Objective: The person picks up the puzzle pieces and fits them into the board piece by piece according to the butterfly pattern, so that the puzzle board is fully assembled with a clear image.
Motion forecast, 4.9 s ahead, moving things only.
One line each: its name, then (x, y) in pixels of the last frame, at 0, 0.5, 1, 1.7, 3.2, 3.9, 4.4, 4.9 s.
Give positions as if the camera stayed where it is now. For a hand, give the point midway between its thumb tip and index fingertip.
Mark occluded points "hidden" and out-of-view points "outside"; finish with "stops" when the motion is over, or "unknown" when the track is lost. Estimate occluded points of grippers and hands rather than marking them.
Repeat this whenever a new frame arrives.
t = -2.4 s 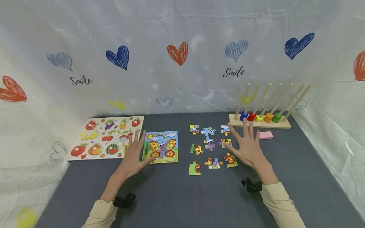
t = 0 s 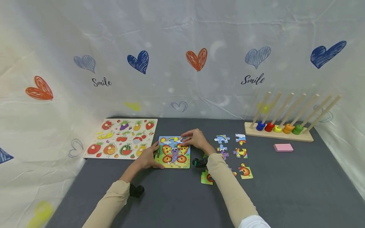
sun corner puzzle piece: (179, 141) (171, 142) (164, 141) stops
rainbow puzzle piece: (222, 139) (222, 139) (222, 139) (222, 139) (222, 139) (217, 136) (202, 136) (182, 138)
right hand: (180, 141) (172, 143) (166, 142) (165, 142) (224, 138) (219, 135) (205, 135) (186, 137)

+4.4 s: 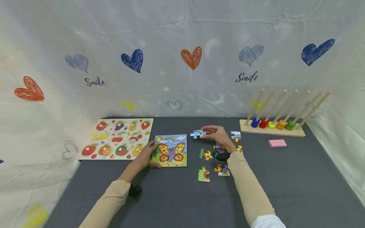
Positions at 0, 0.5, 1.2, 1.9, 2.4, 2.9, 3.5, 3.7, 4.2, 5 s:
rainbow puzzle piece: (198, 134) (179, 137) (169, 140) stops
right hand: (201, 133) (182, 136) (171, 139) (170, 139) (197, 132) (229, 129) (239, 134) stops

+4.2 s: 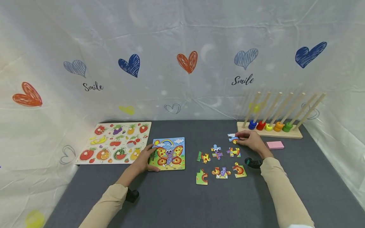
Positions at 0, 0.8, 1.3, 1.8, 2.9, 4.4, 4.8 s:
cloud corner puzzle piece: (233, 137) (232, 139) (230, 138) (215, 136) (183, 139) (179, 141) (179, 141)
right hand: (235, 138) (235, 138) (233, 137) (218, 135) (185, 139) (178, 142) (176, 142)

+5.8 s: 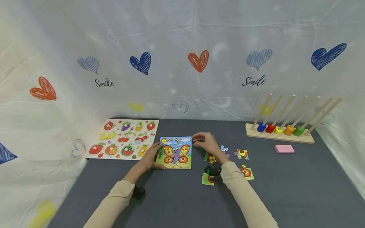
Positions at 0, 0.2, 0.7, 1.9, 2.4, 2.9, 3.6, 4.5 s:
green-edged yellow wing puzzle piece: (210, 158) (210, 158) (211, 157) (186, 149) (168, 151) stops
right hand: (192, 141) (202, 143) (210, 156) (186, 150) (169, 151) (164, 150) (164, 150) (192, 145)

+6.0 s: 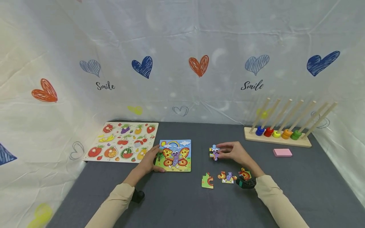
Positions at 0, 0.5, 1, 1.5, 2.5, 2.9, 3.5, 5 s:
purple butterfly face puzzle piece: (215, 152) (186, 154) (176, 154) stops
yellow wing puzzle piece with purple tab: (241, 157) (241, 157) (241, 157) (241, 157) (241, 157) (241, 157) (241, 157) (209, 151)
right hand: (216, 152) (188, 152) (175, 152) (174, 152) (173, 151) (199, 149) (241, 152) (212, 152)

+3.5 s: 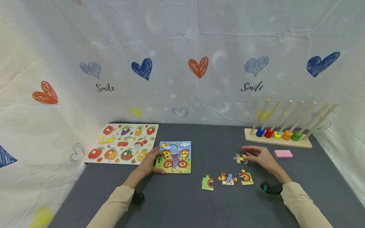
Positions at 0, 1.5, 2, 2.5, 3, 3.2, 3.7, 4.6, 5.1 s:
yellow wing puzzle piece with purple tab: (241, 158) (209, 153) (186, 153) (183, 154) (184, 154) stops
right hand: (241, 153) (212, 154) (190, 154) (183, 155) (184, 155) (183, 155) (183, 155) (183, 154) (200, 162)

